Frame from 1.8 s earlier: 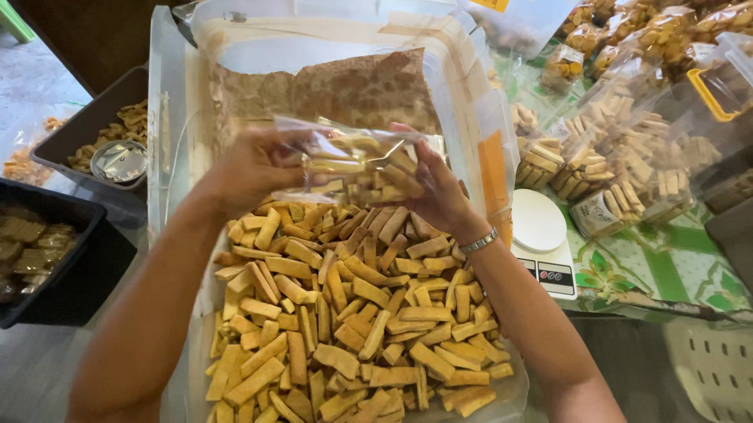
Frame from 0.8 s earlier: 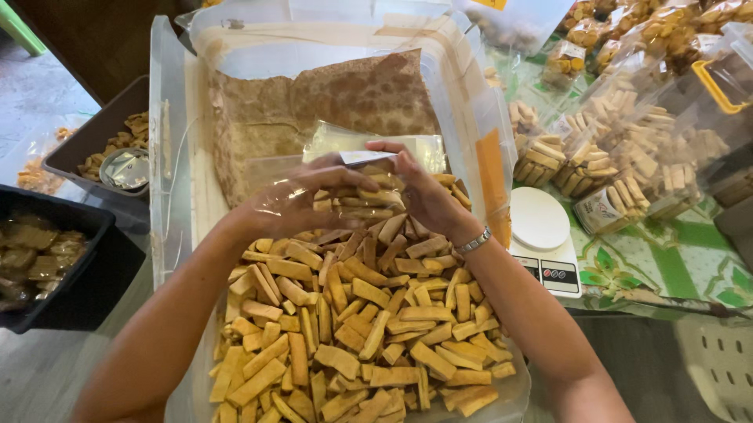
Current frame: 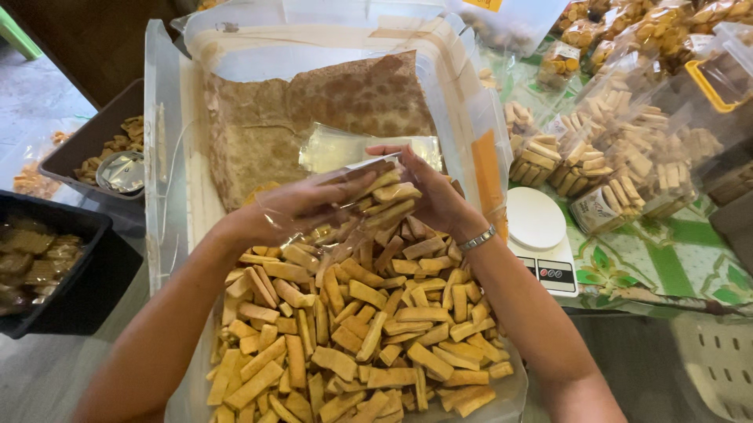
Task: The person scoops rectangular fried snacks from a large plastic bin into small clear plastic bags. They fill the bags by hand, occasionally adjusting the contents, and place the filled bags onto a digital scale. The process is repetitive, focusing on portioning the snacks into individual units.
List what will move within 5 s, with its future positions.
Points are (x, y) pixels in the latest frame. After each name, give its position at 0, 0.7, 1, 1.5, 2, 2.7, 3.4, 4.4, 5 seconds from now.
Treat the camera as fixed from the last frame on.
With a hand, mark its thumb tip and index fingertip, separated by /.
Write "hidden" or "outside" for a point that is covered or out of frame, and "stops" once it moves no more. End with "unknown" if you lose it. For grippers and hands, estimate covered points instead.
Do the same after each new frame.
clear plastic snack bag: (351, 202) (352, 196) (352, 194) (392, 119) (382, 127) stops
left hand: (347, 219)/(375, 188) (350, 225)/(377, 200) (343, 221)/(357, 205) (354, 265)/(382, 225) (346, 270)/(365, 263) (346, 218)/(363, 197) (354, 216)/(364, 199) (353, 246)/(357, 221) (346, 229)/(344, 223)
right hand: (406, 148)/(370, 151) (411, 142)/(369, 151) (396, 153)/(363, 155) (473, 111)/(423, 104) (466, 116)/(414, 110) (466, 116)/(418, 108) (459, 114)/(409, 107) stops

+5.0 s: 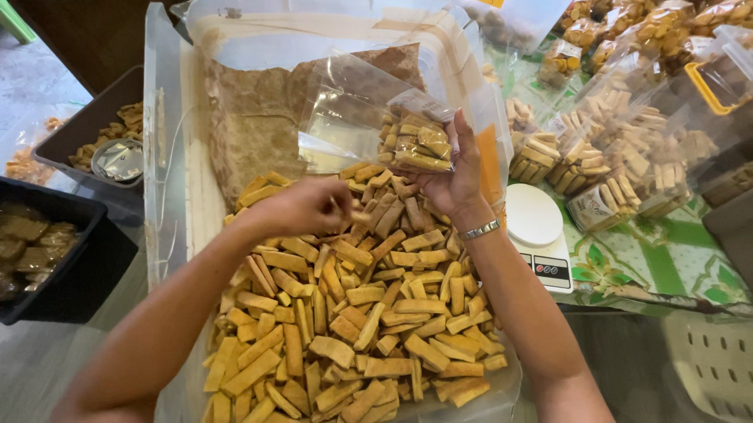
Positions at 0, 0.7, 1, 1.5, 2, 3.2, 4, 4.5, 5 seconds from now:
left hand: (348, 224)/(346, 218) (358, 220)/(355, 199) (353, 222)/(353, 205) (339, 218)/(349, 206) (341, 258)/(355, 214) (336, 236)/(340, 218) (353, 258)/(347, 238) (363, 238)/(357, 225) (398, 271)/(391, 208)
right hand: (465, 113)/(418, 104) (462, 113)/(417, 105) (463, 115)/(417, 107) (461, 114)/(408, 114) (459, 113)/(406, 114) (461, 114)/(408, 114) (461, 115)/(416, 112) stops

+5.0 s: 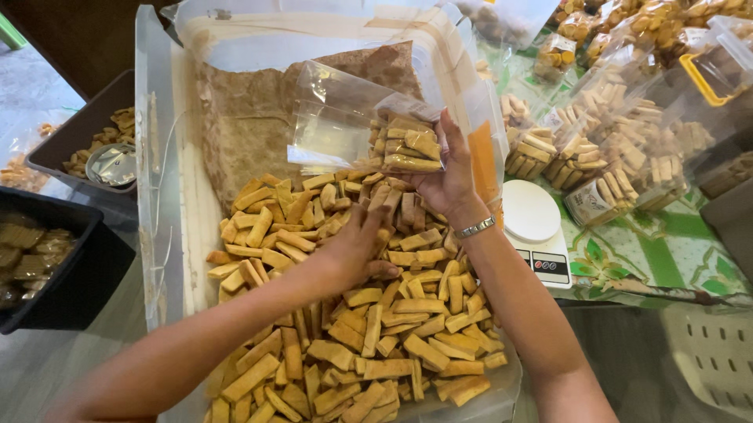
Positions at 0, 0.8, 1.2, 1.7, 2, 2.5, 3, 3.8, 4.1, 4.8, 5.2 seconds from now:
clear plastic snack bag: (372, 122) (371, 122) (378, 120) (365, 142) (356, 154) (349, 180) (346, 178) (342, 181) (379, 126) (398, 109) (406, 105)
handful of fried snack sticks: (380, 206) (371, 210) (262, 113) (282, 125) (328, 155) (361, 170) (365, 165) (372, 171) (415, 130) hidden hidden
left hand: (395, 271)/(386, 207) (375, 227)/(381, 219) (277, 129)/(264, 98) (281, 136)/(278, 105) (306, 150)/(320, 137) (329, 173)/(345, 155) (332, 184)/(337, 161) (334, 172)/(343, 163) (294, 134)/(292, 124) (388, 231)/(393, 198) (360, 223)/(390, 182)
right hand: (451, 112)/(407, 109) (452, 110)/(408, 109) (456, 105)/(401, 108) (437, 117)/(399, 121) (428, 124)/(394, 124) (408, 141)/(374, 134) (408, 147)/(371, 134) (397, 141)/(369, 135) (454, 114)/(415, 113) (473, 111)/(425, 111) (471, 110)/(419, 109)

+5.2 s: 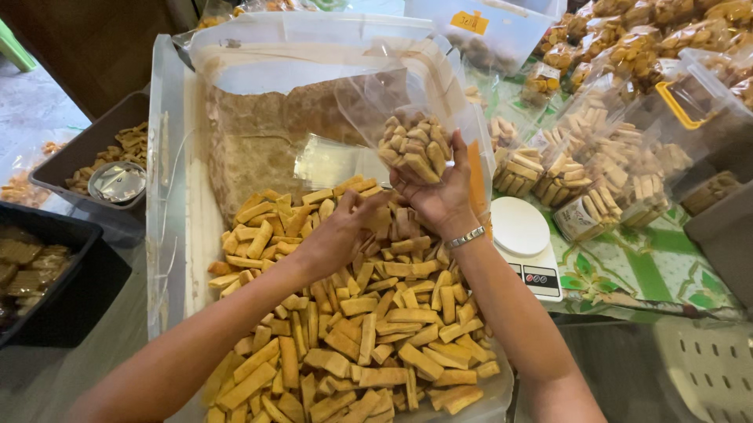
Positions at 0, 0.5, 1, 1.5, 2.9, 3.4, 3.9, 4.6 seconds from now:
clear plastic snack bag: (400, 127) (396, 129) (371, 143) (352, 173) (342, 203) (347, 174) (387, 141) (372, 149)
small stack of fried snack sticks: (376, 216) (363, 197) (263, 124) (312, 165) hidden hidden hidden hidden
left hand: (357, 237)/(385, 198) (363, 213)/(361, 194) (265, 132)/(264, 115) (283, 152)/(294, 146) (340, 212)/(337, 207) (288, 161)/(300, 164) (383, 245)/(393, 216) (380, 241)/(379, 233)
right hand: (461, 132)/(412, 131) (459, 132)/(413, 131) (443, 131)/(396, 136) (413, 153)/(392, 137) (374, 196)/(359, 155) (392, 209)/(358, 171) (450, 149)/(405, 138) (436, 148)/(401, 141)

